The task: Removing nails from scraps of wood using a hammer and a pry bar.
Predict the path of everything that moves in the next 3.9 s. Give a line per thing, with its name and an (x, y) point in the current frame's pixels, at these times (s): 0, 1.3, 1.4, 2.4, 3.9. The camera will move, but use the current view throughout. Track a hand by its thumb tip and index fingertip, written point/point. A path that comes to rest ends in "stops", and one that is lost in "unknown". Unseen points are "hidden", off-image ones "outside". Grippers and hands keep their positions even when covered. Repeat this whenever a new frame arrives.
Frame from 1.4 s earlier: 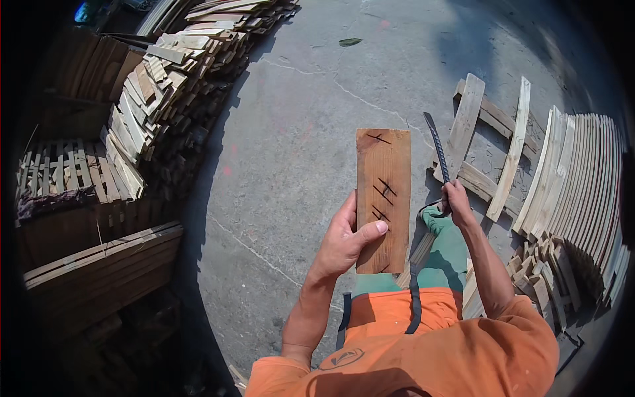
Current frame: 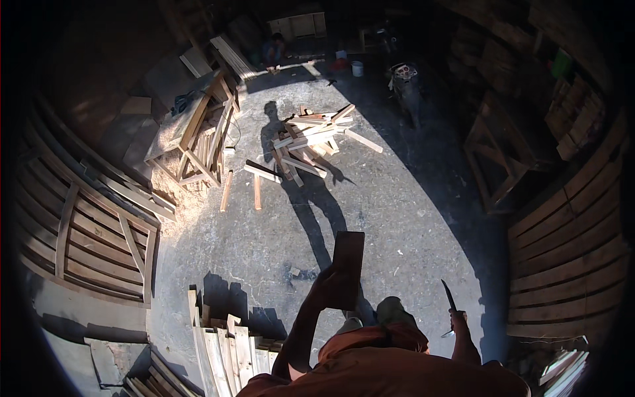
wood block with several black H and X marks: (346, 270) (334, 55) (330, 58) (312, 93) (310, 93)
hooked steel pry bar: (451, 302) (379, 77) (365, 63) (326, 80) (326, 96)
left hand: (341, 273)/(345, 265) (331, 61)/(333, 63) (329, 62)/(330, 64) (315, 97)/(310, 99) (328, 94)/(327, 97)
right hand: (449, 310)/(451, 317) (384, 81)/(383, 82) (369, 67)/(373, 69) (330, 76)/(331, 75) (316, 97)/(307, 95)

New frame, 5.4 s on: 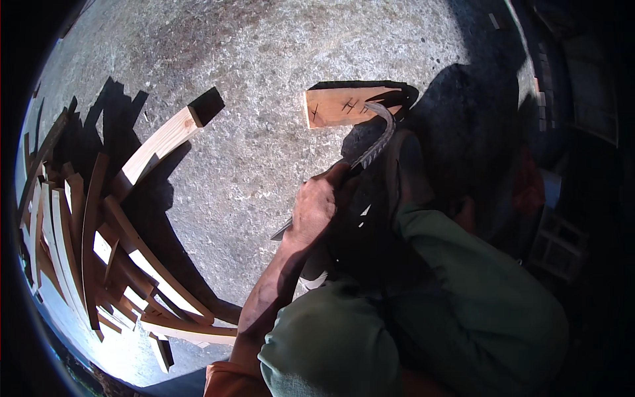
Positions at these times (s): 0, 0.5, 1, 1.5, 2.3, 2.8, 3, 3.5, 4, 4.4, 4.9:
hooked steel pry bar: (349, 171) (354, 164) (358, 163) (353, 173) (360, 165) (354, 165) (358, 163) (358, 165) (363, 162) (364, 171) (355, 158)
claw hammer: hidden (486, 140) (476, 136) (452, 151) (460, 143) (446, 137) (449, 138) (458, 141) (465, 138) (447, 143) (427, 135)
left hand: (363, 184)/(358, 166) (360, 178)/(354, 159) (363, 177)/(359, 164) (367, 175)/(361, 166) (371, 176)/(362, 165) (367, 175)/(359, 163) (369, 172)/(360, 160) (369, 171)/(360, 161) (369, 174)/(360, 163) (375, 179)/(365, 170) (356, 170)/(350, 158)
right hand: (502, 159)/(504, 162) (476, 149)/(465, 144) (462, 144)/(463, 140) (447, 155)/(454, 148) (448, 154)/(453, 140) (439, 149)/(441, 143) (441, 150)/(443, 144) (441, 153)/(448, 146) (437, 151)/(446, 144) (437, 154)/(447, 149) (421, 144)/(431, 130)

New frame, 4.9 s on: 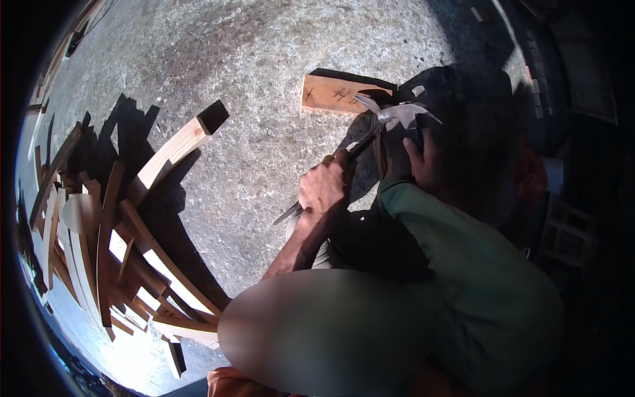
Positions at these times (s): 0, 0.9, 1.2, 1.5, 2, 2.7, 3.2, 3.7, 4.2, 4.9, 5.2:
hooked steel pry bar: (347, 159) (378, 156) (390, 144) (372, 153) (380, 141) (377, 149) (379, 150) (384, 152) (381, 150) (379, 145) (381, 145)
claw hammer: (413, 131) (425, 129) (441, 122) (436, 120) (443, 116) (427, 120) (442, 118) (429, 120) (432, 118) (426, 118) (436, 113)
left hand: (349, 169)/(343, 160) (368, 163)/(371, 162) (397, 160)/(401, 156) (384, 162)/(390, 158) (380, 162)/(378, 145) (385, 154)/(390, 154) (381, 158)/(382, 159) (384, 159)/(386, 159) (385, 157)/(386, 164) (375, 147)/(384, 151) (376, 146)/(386, 149)
right hand: (407, 140)/(416, 126) (411, 138)/(425, 129) (438, 135)/(447, 126) (444, 125)/(445, 119) (429, 128)/(436, 121) (420, 130)/(422, 127) (436, 127)/(445, 118) (433, 130)/(442, 123) (426, 128)/(429, 123) (419, 129)/(424, 124) (428, 121)/(433, 120)

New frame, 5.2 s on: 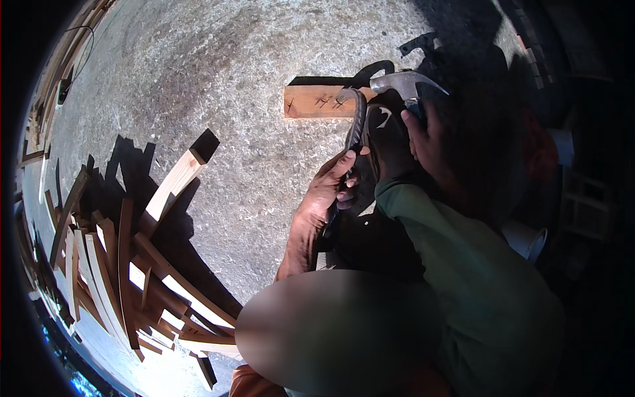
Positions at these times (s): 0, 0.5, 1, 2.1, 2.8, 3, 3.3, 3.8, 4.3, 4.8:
wood block with several black H and X marks: (329, 101) (329, 101) (329, 101) (313, 101) (312, 92) (279, 114) (253, 127) (237, 138) (236, 139) (222, 145)
hooked steel pry bar: (349, 156) (345, 155) (351, 153) (249, 198) (256, 201) (249, 217) stops
left hand: (351, 153)/(365, 152) (348, 153)/(360, 155) (355, 150)/(363, 155) (256, 192)/(258, 192) (268, 216)/(235, 204) (269, 145)/(224, 142) (224, 132)/(235, 115) (251, 137)/(228, 127) (257, 144)/(235, 128) (272, 141)/(239, 125)
right hand: (405, 113)/(411, 110) (412, 107)/(422, 96) (408, 123)/(417, 106) (317, 145)/(311, 130) (336, 112)/(344, 98) (308, 132)/(302, 115) (296, 142)/(292, 127) (283, 119)/(287, 131) (284, 111)/(286, 128) (288, 108)/(290, 124)

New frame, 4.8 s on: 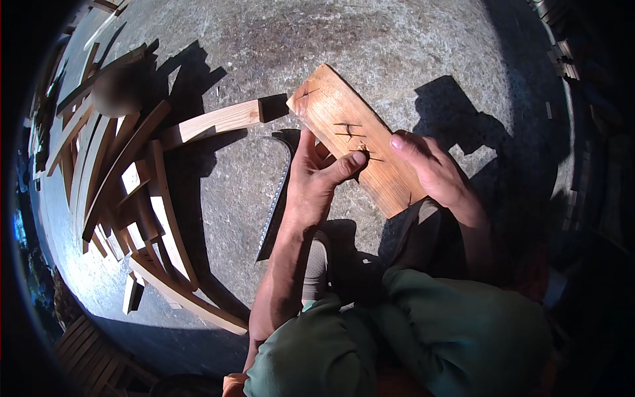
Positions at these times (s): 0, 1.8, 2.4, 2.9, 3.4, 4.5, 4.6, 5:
wood block with several black H and X marks: (357, 140) (408, 133) (549, 113) (573, 88) (573, 88) hidden hidden hidden
reddish wood block with black marks: hidden hidden (563, 114) (563, 114) (559, 101) (528, 124) (526, 126) (518, 113)
pale wood block with nail holes: hidden hidden hidden hidden (520, 100) (520, 100) (513, 81) (407, 97)
left hand: (365, 154)/(335, 116) (353, 138)/(341, 127) (401, 180)/(390, 153) (417, 167)/(416, 141) (449, 156)/(472, 136) (511, 93)/(517, 77) (506, 87)/(514, 76) (384, 98)/(376, 101)
right hand: (393, 137)/(377, 146) (373, 192)/(407, 143) (499, 117)/(512, 127) (515, 87)/(528, 91) (528, 132)/(535, 132) (488, 146)/(496, 134) (487, 148)/(495, 137) (484, 146)/(489, 134)

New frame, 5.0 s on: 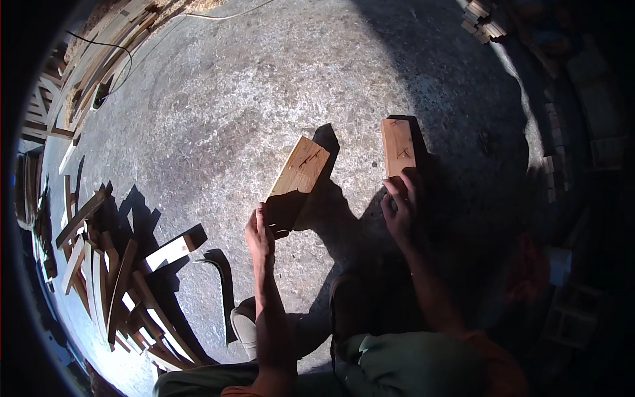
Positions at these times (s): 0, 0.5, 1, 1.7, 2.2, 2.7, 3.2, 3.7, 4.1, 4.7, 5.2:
hooked steel pry bar: (224, 293) (224, 293) (224, 293) (224, 293) (224, 293) (224, 293) (224, 291) (267, 296) (326, 274) (324, 275) (319, 277)
claw hammer: hidden hidden hidden hidden hidden hidden hidden hidden (409, 269) (395, 289) (358, 254)
reddish wood block with black marks: (400, 154) (266, 258) (238, 268) (282, 256) (275, 261) (247, 254) (247, 253) (245, 243) stops
pale wood block with nail holes: (296, 184) (237, 212) (237, 212) (237, 212) (244, 218) (310, 180) (321, 177) stops
left hand: (266, 203)/(268, 202) (231, 225)/(245, 208) (223, 245)/(225, 214) (284, 253)/(257, 239) (312, 271)/(264, 256) (261, 266)/(247, 230) (230, 304)/(216, 296) (267, 318)/(257, 305) (330, 281)/(319, 276) (326, 283)/(319, 278) (318, 283)/(316, 277)
right hand: (390, 196)/(389, 183) (323, 293)/(314, 288) (315, 300)/(303, 296) (328, 280)/(317, 274) (285, 199)/(257, 182) (336, 195)/(335, 162) (292, 245)/(272, 219) (312, 238)/(317, 214) (394, 273)/(409, 263) (395, 275)/(393, 278) (342, 259)/(350, 253)

